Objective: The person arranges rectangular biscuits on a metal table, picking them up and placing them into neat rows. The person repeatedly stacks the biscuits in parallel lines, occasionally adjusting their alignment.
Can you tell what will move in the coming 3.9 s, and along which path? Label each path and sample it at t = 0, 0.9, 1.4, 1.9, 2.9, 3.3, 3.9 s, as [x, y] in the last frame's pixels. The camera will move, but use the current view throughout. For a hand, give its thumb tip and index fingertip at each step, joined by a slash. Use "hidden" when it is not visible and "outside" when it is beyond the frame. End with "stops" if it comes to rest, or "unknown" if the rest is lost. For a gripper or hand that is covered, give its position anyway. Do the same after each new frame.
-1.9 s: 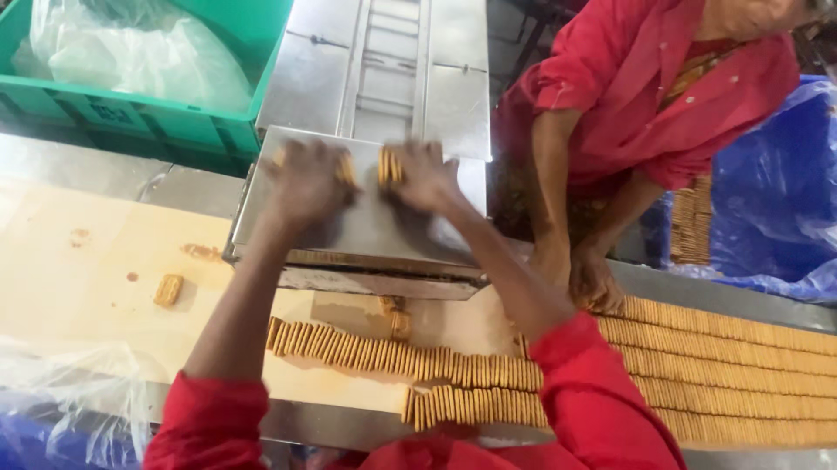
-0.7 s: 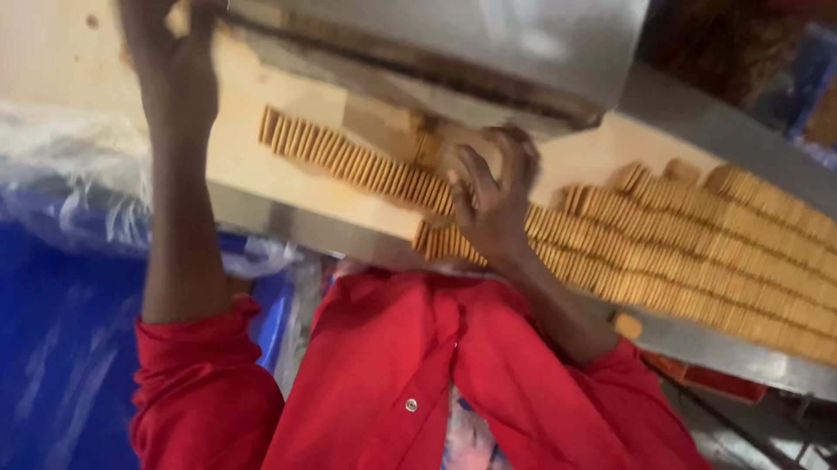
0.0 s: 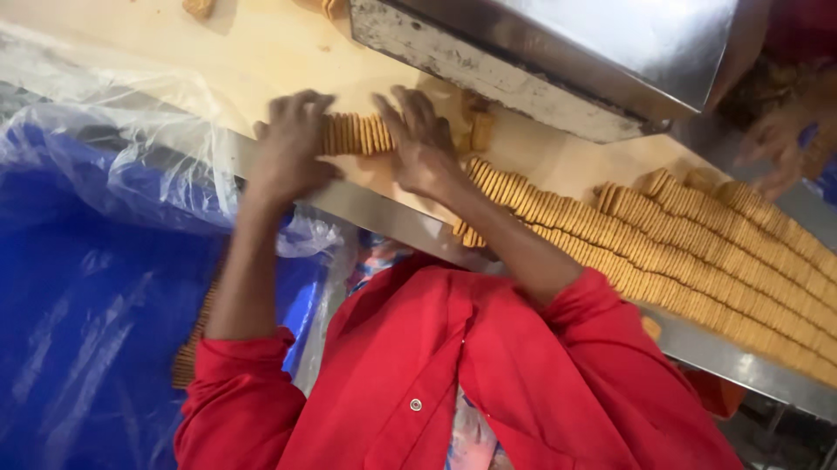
row of biscuits: [353, 133] outside outside hidden hidden hidden hidden
row of biscuits: hidden hidden hidden hidden [498, 143] outside outside
left hand: [342, 172]/[329, 103] outside outside [482, 93]/[508, 43] [468, 163]/[490, 110] outside outside
right hand: [404, 159]/[385, 100] outside outside [608, 154]/[629, 127] [523, 191]/[523, 152] [568, 1]/outside outside

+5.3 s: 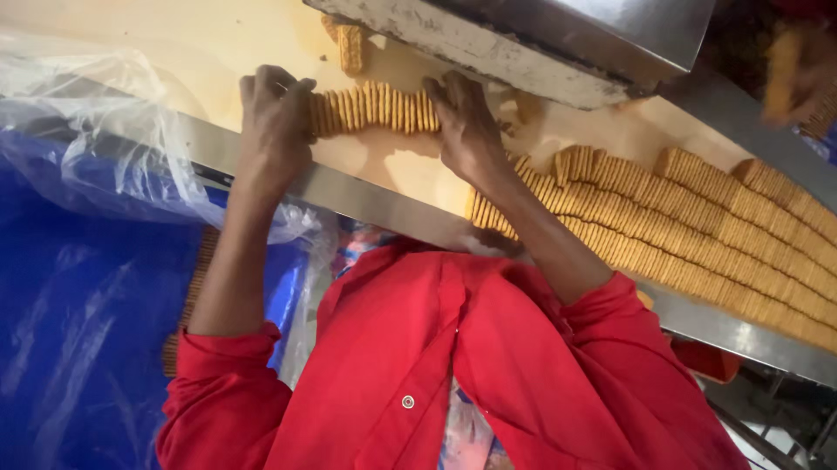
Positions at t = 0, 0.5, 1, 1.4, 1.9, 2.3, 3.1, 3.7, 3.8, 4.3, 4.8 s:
row of biscuits: [369, 108] [374, 135] [421, 44] outside outside hidden hidden hidden hidden hidden hidden
bunch of loose biscuits: outside outside outside outside outside outside outside outside outside outside [491, 82]
left hand: [298, 122]/[311, 75] [366, 163]/[358, 113] [390, 76]/[418, 11] outside outside outside outside outside outside [256, 33]/outside [290, 71]/[255, 40]
right hand: [429, 128]/[428, 75] [387, 167]/[394, 108] [458, 91]/[454, 12] outside outside [599, 43]/[598, 29] [661, 36]/[659, 22] [664, 15]/[662, 0] [659, 24]/[661, 8] [425, 82]/[455, 30] [467, 108]/[487, 38]

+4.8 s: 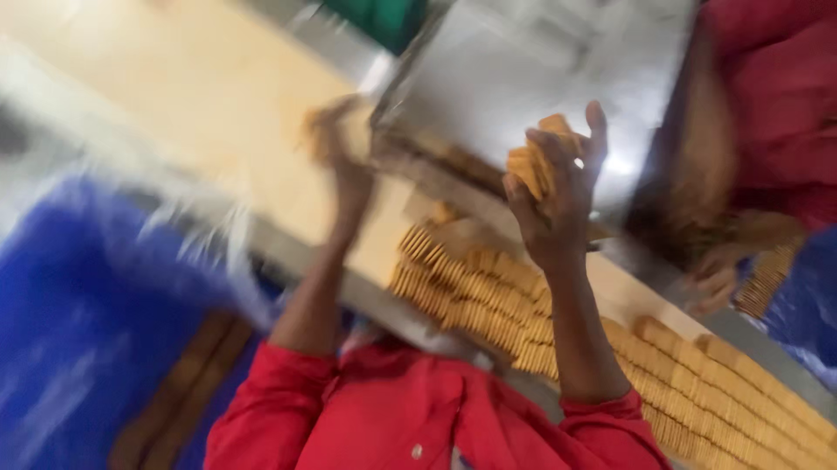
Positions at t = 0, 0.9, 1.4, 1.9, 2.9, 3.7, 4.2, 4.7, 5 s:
bunch of loose biscuits: [543, 157] [518, 107] hidden hidden hidden hidden hidden hidden hidden
rectangular biscuit: [383, 204] [383, 204] [383, 204] [337, 162] hidden hidden hidden hidden hidden
row of biscuits: hidden [465, 248] [465, 248] [465, 248] [439, 256] [596, 65] outside hidden hidden
left hand: [361, 140]/[342, 114] [442, 65]/[457, 18] [321, 154]/[304, 127] [342, 172]/[345, 150] [402, 269]/[413, 224] [548, 98]/[563, 43] [578, 36]/outside [467, 106]/[466, 100] [367, 184]/[374, 126]
right hand: [509, 180]/[531, 137] [515, 130]/[556, 65] [498, 28]/outside [554, 129]/[574, 97] [448, 286]/[460, 246] [576, 104]/[591, 54] [647, 11]/outside [646, 205]/[658, 178] [465, 258]/[481, 219]

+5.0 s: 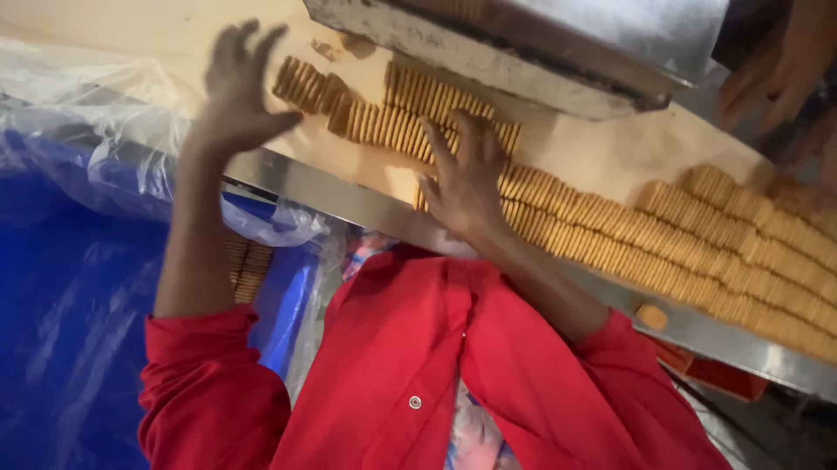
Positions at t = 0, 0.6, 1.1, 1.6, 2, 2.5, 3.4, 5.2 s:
row of biscuits: [360, 120] [332, 126] [442, 28] outside outside hidden hidden hidden
row of biscuits: hidden hidden hidden [480, 162] [480, 162] [480, 162] [415, 148] hidden
left hand: [298, 105]/[281, 28] [312, 156]/[300, 94] [420, 71]/outside outside outside outside [379, 179]/[368, 117] unknown
right hand: [426, 175]/[435, 126] [383, 152]/[368, 93] [443, 99]/[465, 6] outside outside [602, 137]/[639, 105] [442, 184]/[447, 137] [563, 89]/[593, 44]

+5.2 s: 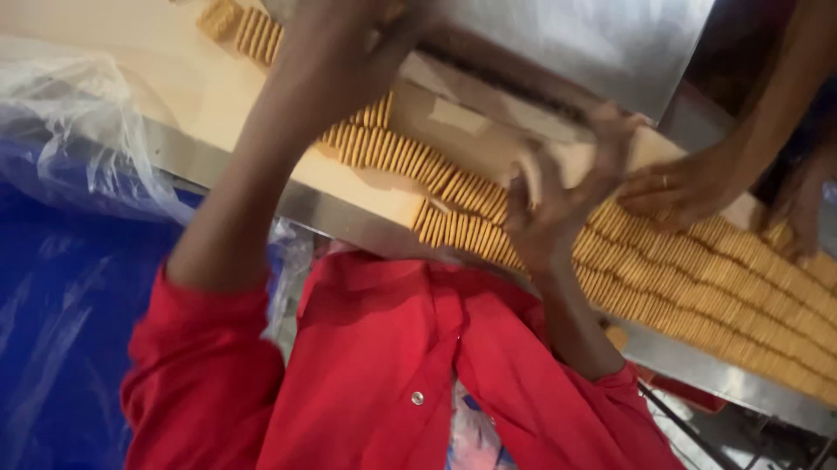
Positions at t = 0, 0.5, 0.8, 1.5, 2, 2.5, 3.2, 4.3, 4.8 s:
row of biscuits: [386, 151] [339, 139] [320, 147] outside outside hidden hidden hidden hidden
row of biscuits: [268, 39] [268, 39] [268, 39] [268, 39] [268, 39] [268, 39] [229, 22] outside outside
right hand: [508, 157]/[533, 117] [398, 165]/[392, 120] [352, 176]/[342, 119] outside outside [391, 144]/[392, 102] [298, 73]/[301, 14] outside outside

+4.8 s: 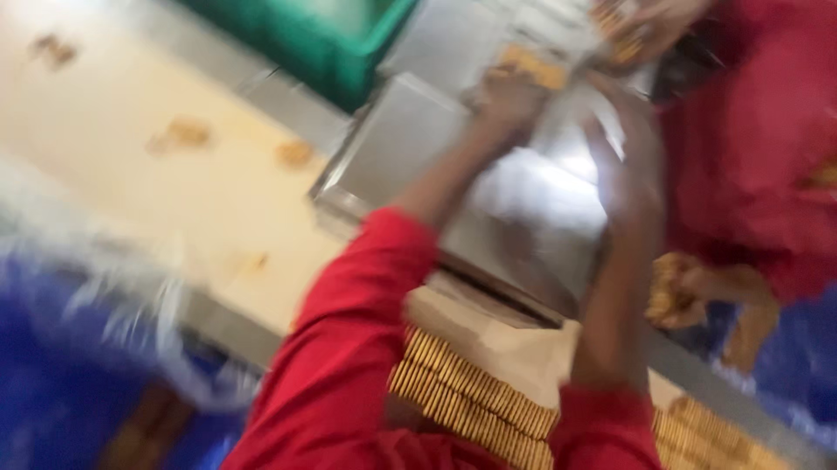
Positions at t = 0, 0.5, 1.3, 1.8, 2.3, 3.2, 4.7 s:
rectangular biscuit: [294, 153] [317, 74] hidden hidden hidden hidden hidden
small stack of biscuits: [187, 132] [187, 132] [245, 107] [273, 173] [310, 219] hidden hidden
rectangular biscuit: [380, 298] [380, 298] [380, 298] [380, 298] [327, 229] hidden hidden
row of biscuits: [438, 396] [438, 396] [438, 396] [438, 396] [438, 396] [412, 323] hidden
left hand: [514, 121]/[525, 106] [338, 72]/[343, 36] [273, 121]/[268, 110] [282, 176]/[275, 153] [324, 220]/[308, 179] [350, 278]/[364, 234] [336, 159]/[341, 105]
right hand: [587, 140]/[598, 105] [592, 239]/[595, 230] [596, 219]/[599, 218] unknown

